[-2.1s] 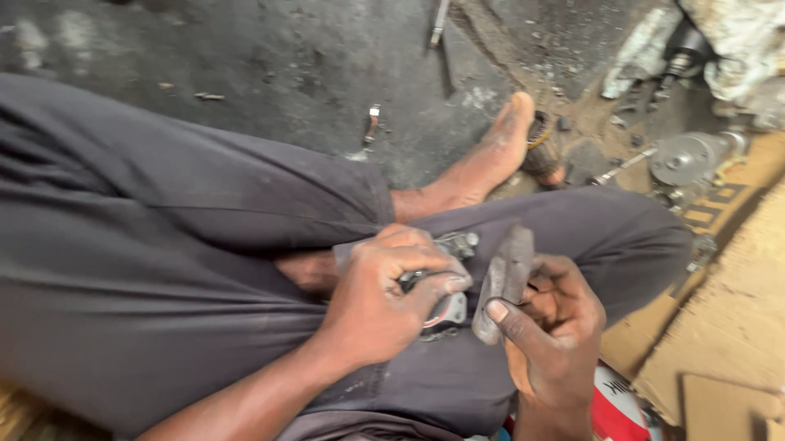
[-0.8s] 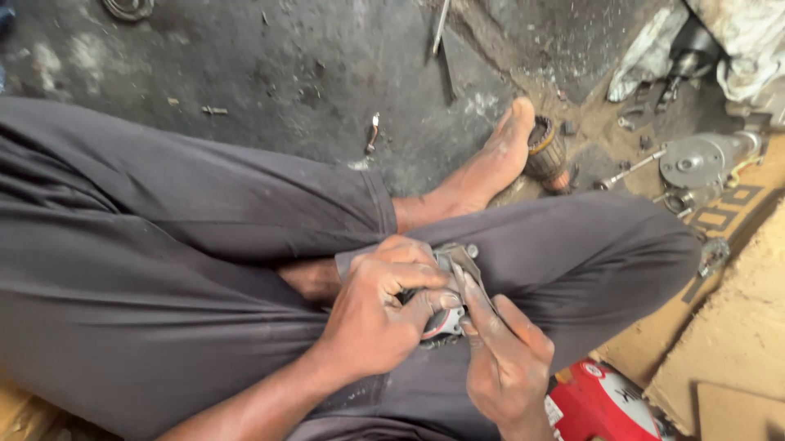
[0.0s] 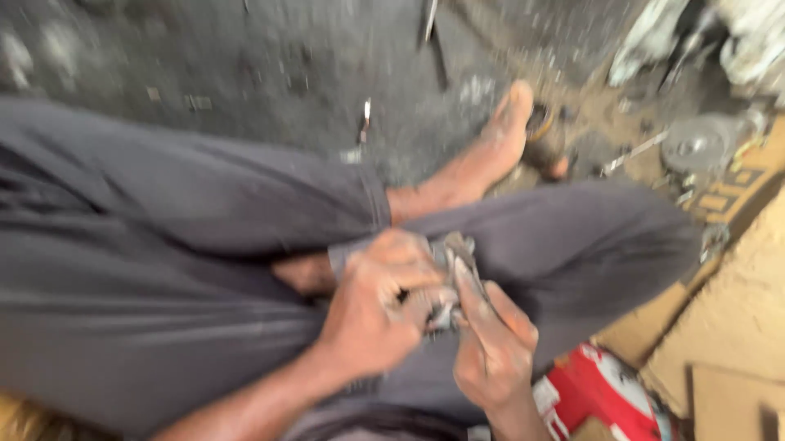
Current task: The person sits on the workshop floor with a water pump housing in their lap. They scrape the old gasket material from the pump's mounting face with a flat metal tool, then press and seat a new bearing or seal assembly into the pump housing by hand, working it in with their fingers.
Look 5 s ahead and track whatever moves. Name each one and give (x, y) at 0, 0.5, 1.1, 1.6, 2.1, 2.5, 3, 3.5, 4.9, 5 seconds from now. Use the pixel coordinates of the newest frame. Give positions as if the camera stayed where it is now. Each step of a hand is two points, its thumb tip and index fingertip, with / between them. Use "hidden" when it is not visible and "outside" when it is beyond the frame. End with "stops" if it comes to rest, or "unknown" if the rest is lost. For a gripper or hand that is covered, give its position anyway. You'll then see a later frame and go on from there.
grey metal pump housing: (439, 292) (438, 289) (441, 294) (438, 293) (439, 288) (440, 286) (429, 275) (424, 261) (430, 295) (431, 294)
flat grey abrasive strip: (466, 272) (471, 273) (471, 274) (468, 273) (464, 268) (468, 267) (534, 197) (422, 132) (436, 130) (436, 130)
left hand: (442, 295)/(448, 284) (433, 294)/(445, 281) (439, 289)/(446, 278) (434, 296)/(442, 285) (435, 293)/(441, 286) (434, 287)/(446, 276) (427, 280)/(433, 268) (433, 290)/(436, 275) (431, 306)/(431, 217) (433, 304)/(428, 213)
right hand: (476, 314)/(469, 281) (478, 313)/(472, 273) (481, 326)/(469, 287) (476, 320)/(469, 279) (480, 314)/(467, 275) (479, 307)/(470, 272) (531, 228)/(546, 174) (465, 160)/(465, 98) (451, 316)/(453, 297) (453, 312)/(454, 297)

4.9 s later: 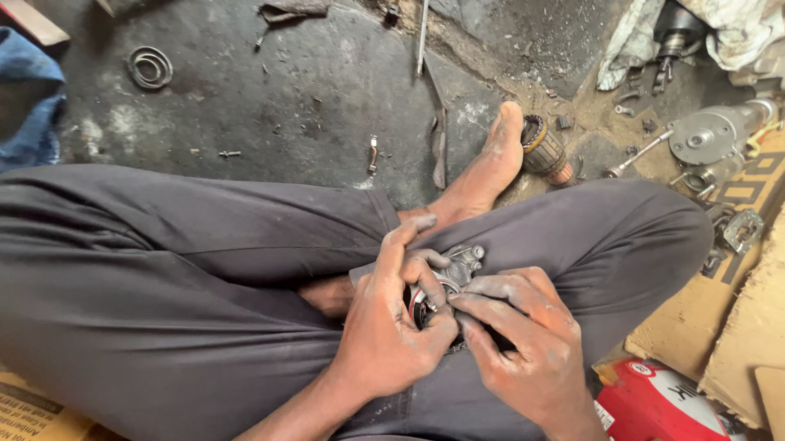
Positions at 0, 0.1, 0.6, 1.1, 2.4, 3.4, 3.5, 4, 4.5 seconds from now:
grey metal pump housing: (442, 294) (443, 293) (439, 292) (440, 290) (443, 287) (446, 280) stops
left hand: (444, 305)/(432, 216) (445, 302)/(428, 211) (417, 300)/(421, 221) (423, 321)/(437, 225) (432, 308)/(442, 234) (431, 305)/(444, 232) (429, 305)/(445, 233) (436, 302)/(442, 231) (429, 300)/(439, 228)
right hand: (467, 316)/(465, 294) (469, 312)/(467, 294) (459, 318)/(463, 297) (471, 315)/(472, 299) (463, 310)/(461, 300) (467, 319)/(465, 293) (467, 316)/(465, 294) (465, 304)/(473, 284) (467, 299)/(461, 281)

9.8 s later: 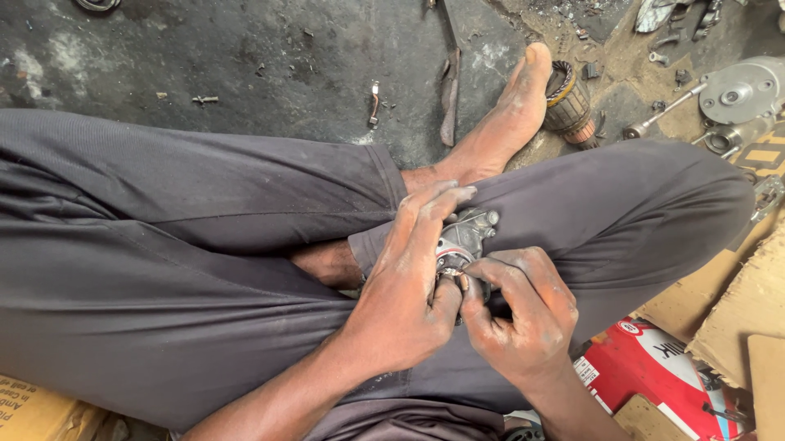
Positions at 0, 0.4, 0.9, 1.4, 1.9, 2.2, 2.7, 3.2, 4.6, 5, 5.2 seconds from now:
left hand: (444, 279)/(460, 190) (449, 280)/(459, 187) (448, 281)/(456, 188) (447, 279)/(455, 189) (445, 280)/(458, 191) (447, 277)/(458, 189) (450, 282)/(455, 188) (450, 296)/(476, 211) (467, 287)/(462, 269) (469, 288)/(466, 268) (463, 284)/(460, 275)
right hand: (474, 277)/(478, 267) (473, 274)/(479, 263) (471, 276)/(478, 267) (471, 277)/(479, 269) (473, 279)/(479, 267) (471, 274)/(476, 266) (472, 275)/(475, 266) (476, 275)/(480, 265) (489, 276)/(492, 268) (509, 250)/(511, 235) (527, 135)/(539, 103)

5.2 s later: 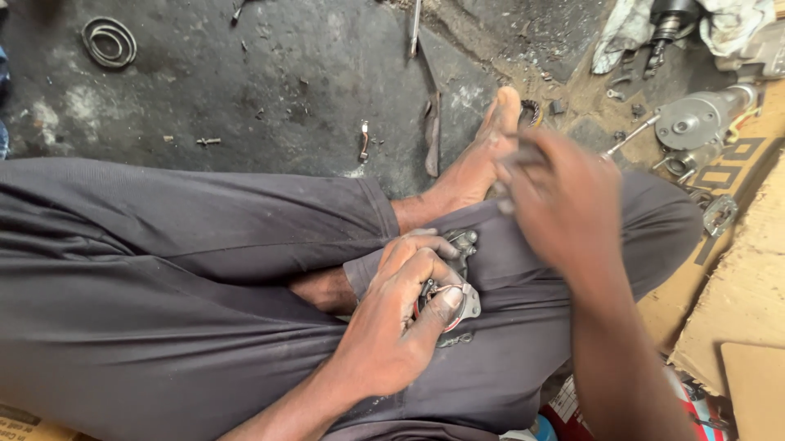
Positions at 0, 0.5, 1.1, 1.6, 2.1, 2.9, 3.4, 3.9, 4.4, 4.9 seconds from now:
flat grey abrasive strip: (432, 135) (434, 132) (484, 287) (470, 271) (467, 275) (529, 284) (512, 282) (556, 299) (520, 294) (491, 288)
left hand: (453, 303)/(450, 295) (440, 289)/(440, 279) (450, 283)/(458, 265) (442, 283)/(451, 271) (440, 287)/(449, 270) (461, 300)/(471, 279) (469, 301)/(473, 284) (460, 302)/(470, 284) (461, 302)/(469, 285) (455, 297)/(463, 282)
right hand: (502, 167)/(511, 140) (444, 122)/(446, 91) (482, 305)/(487, 274) (471, 306)/(469, 273) (472, 319)/(472, 281) (562, 310)/(520, 266) (564, 309)/(489, 260) (555, 310)/(541, 304) (509, 311)/(518, 271) (488, 315)/(480, 286)

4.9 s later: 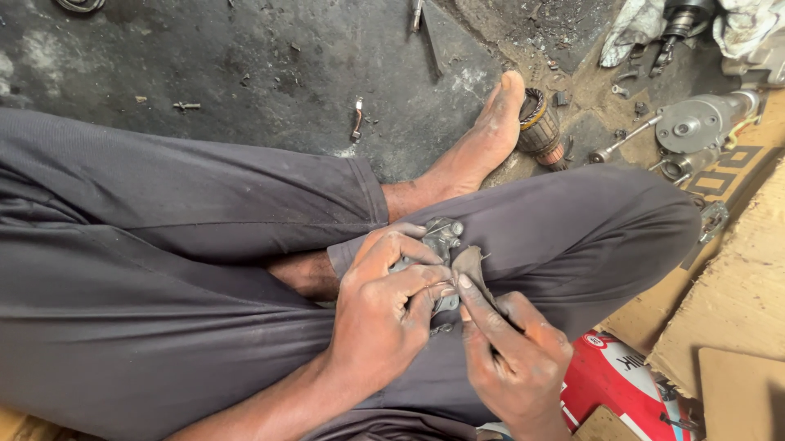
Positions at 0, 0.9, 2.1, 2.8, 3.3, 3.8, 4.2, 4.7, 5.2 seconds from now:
flat grey abrasive strip: (476, 282) (465, 286) (470, 283) (499, 281) (474, 279) (473, 279) (467, 265) (512, 284) (475, 277)
right hand: (471, 310)/(465, 280) (467, 314)/(461, 282) (477, 313)/(467, 282) (494, 307)/(495, 274) (475, 308)/(469, 273) (464, 304)/(463, 269) (455, 307)/(461, 269) (492, 313)/(502, 273) (475, 312)/(472, 280)

